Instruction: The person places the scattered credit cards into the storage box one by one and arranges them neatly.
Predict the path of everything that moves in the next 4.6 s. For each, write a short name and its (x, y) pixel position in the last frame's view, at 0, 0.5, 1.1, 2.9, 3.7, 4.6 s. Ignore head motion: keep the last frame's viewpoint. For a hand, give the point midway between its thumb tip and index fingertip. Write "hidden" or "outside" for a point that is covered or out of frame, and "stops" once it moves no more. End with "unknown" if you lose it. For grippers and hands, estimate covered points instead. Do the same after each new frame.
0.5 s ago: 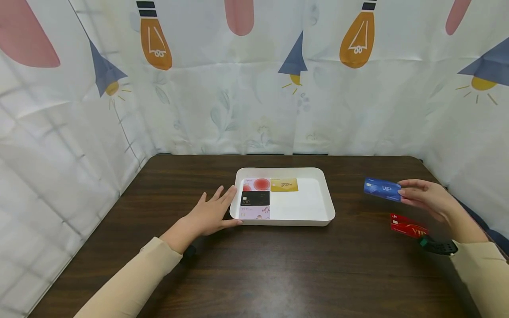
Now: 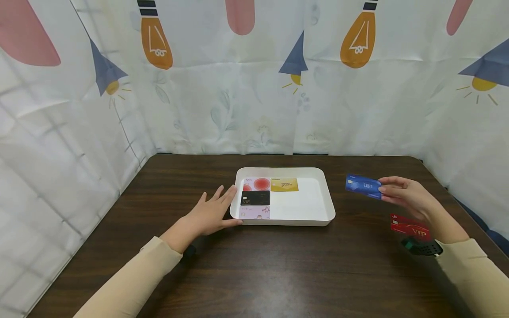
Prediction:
blue VIP card: (363, 186) (342, 184) (318, 189) (286, 195) stops
right hand: (375, 187) (353, 184) (326, 187) (290, 191) (287, 199) (287, 200)

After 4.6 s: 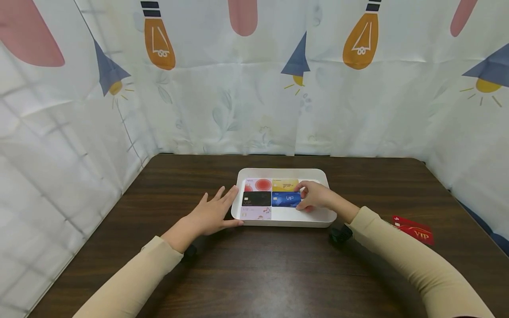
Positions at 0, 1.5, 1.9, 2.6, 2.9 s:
right hand: (288, 201) (287, 202) (289, 199) (318, 194) (336, 198)

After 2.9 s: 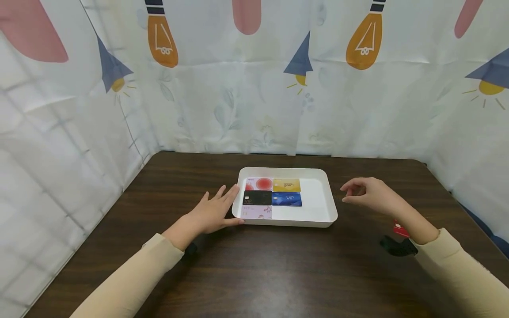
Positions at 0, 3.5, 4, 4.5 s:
red VIP card: (402, 231) hidden (416, 225) (410, 215)

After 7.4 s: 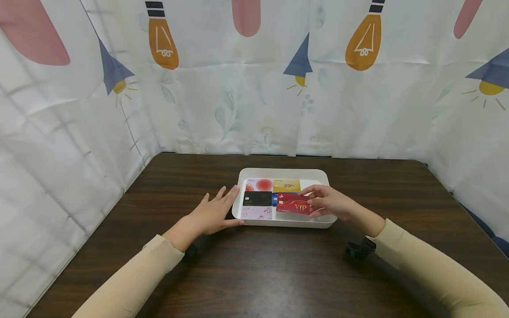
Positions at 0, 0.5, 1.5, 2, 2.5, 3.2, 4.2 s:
red VIP card: (293, 204) (290, 212) stops
right hand: (298, 202) (292, 208) (292, 216) stops

